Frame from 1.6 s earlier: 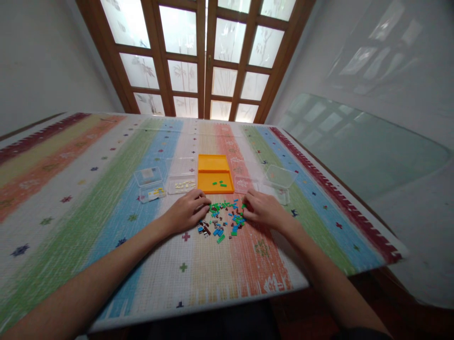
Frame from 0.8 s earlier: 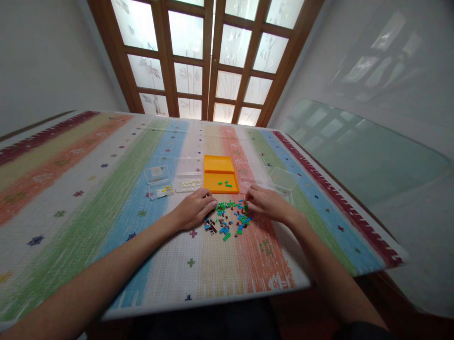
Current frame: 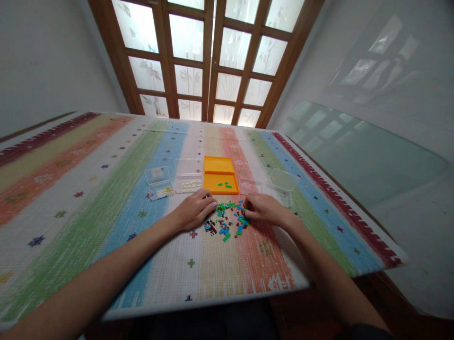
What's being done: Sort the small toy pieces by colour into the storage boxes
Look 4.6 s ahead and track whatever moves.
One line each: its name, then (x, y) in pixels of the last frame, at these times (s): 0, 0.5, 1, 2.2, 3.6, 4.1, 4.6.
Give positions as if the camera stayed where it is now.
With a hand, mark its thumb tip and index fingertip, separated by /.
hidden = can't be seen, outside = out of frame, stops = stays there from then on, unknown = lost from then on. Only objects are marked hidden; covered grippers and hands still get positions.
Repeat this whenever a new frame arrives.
right hand: (246, 211)/(246, 211) (227, 184)/(226, 183) (222, 179)/(220, 179) (223, 210)/(222, 208) (231, 210)/(227, 211) (232, 211)/(229, 212) (234, 214)/(230, 214)

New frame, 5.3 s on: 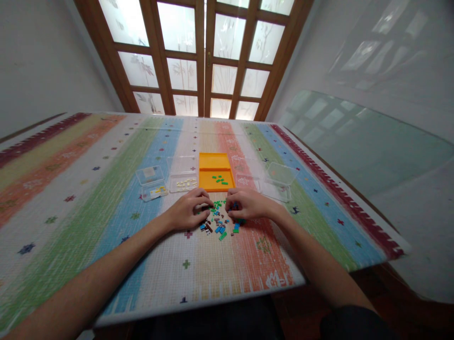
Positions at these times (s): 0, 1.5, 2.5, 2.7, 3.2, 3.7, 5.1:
right hand: (232, 214)/(228, 214) (227, 215)/(224, 216) (226, 212)/(216, 215) (225, 214)/(214, 217) (224, 214)/(215, 216) (222, 213)/(216, 215) (227, 208)/(222, 209)

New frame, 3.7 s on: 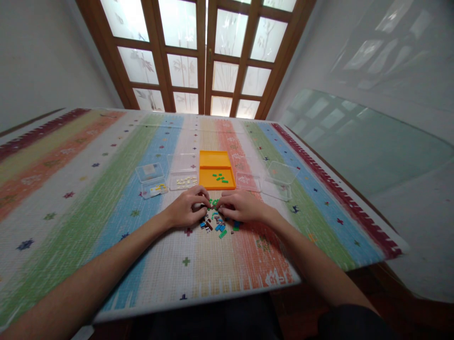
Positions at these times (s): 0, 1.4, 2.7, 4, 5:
right hand: (222, 211)/(216, 214) (227, 206)/(222, 207) (228, 204)/(227, 205) (227, 201)/(222, 200) (228, 202)/(225, 203)

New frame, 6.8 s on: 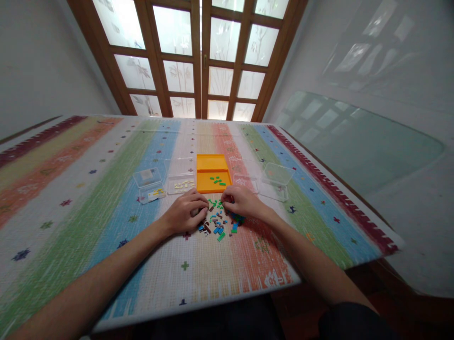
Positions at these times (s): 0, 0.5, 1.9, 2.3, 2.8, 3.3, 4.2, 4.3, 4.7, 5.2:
left hand: (207, 209)/(211, 214) (202, 211)/(210, 204) (205, 218)/(214, 211) (207, 218)/(214, 216) (208, 219)/(213, 220) (208, 220)/(211, 221) (211, 216)/(211, 221) stops

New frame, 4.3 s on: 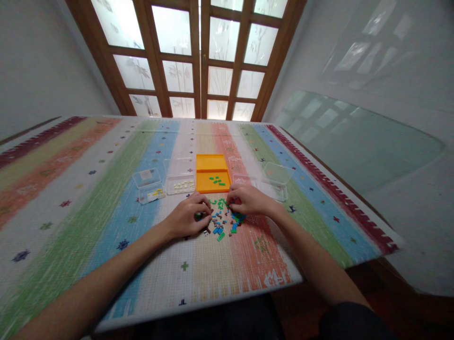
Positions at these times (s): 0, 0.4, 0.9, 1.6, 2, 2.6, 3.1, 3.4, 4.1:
left hand: (211, 216)/(211, 221) (211, 216)/(211, 221) (210, 214)/(210, 219) (202, 199)/(202, 205) (196, 200)/(204, 202) (197, 216)/(196, 219) (195, 218)/(196, 220) (194, 217)/(195, 220) (192, 204)/(192, 207)
right hand: (233, 207)/(229, 208) (230, 206)/(228, 208) (231, 198)/(228, 200) (228, 200)/(225, 203) (227, 201)/(225, 202) (227, 202)/(225, 203) (233, 199)/(228, 201) (234, 205)/(228, 207) (237, 202)/(231, 205)

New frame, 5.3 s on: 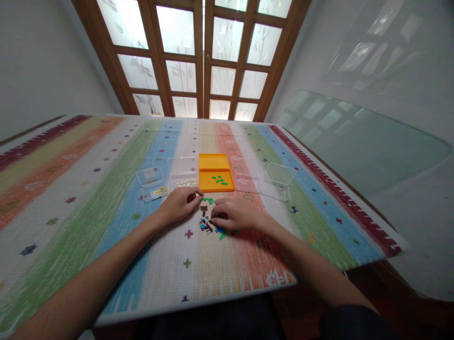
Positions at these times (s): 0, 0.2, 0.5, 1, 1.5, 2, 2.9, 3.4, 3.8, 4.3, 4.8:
left hand: (200, 198)/(202, 201) (198, 196)/(202, 198) (203, 201)/(207, 204) (210, 214)/(216, 213) (210, 214)/(214, 216) (212, 217)/(221, 213) (218, 226)/(225, 207) (215, 225)/(225, 206) (214, 229)/(226, 206) (224, 234)/(232, 208) (226, 236)/(234, 208)
right hand: (216, 221)/(215, 224) (215, 221)/(215, 224) (226, 202)/(224, 203) (237, 197)/(233, 199) (236, 198)/(232, 200) (243, 203)/(236, 206) (244, 204)/(236, 206) (244, 206)/(236, 208) (243, 208)/(233, 211) (245, 201)/(237, 203) (245, 204)/(239, 206)

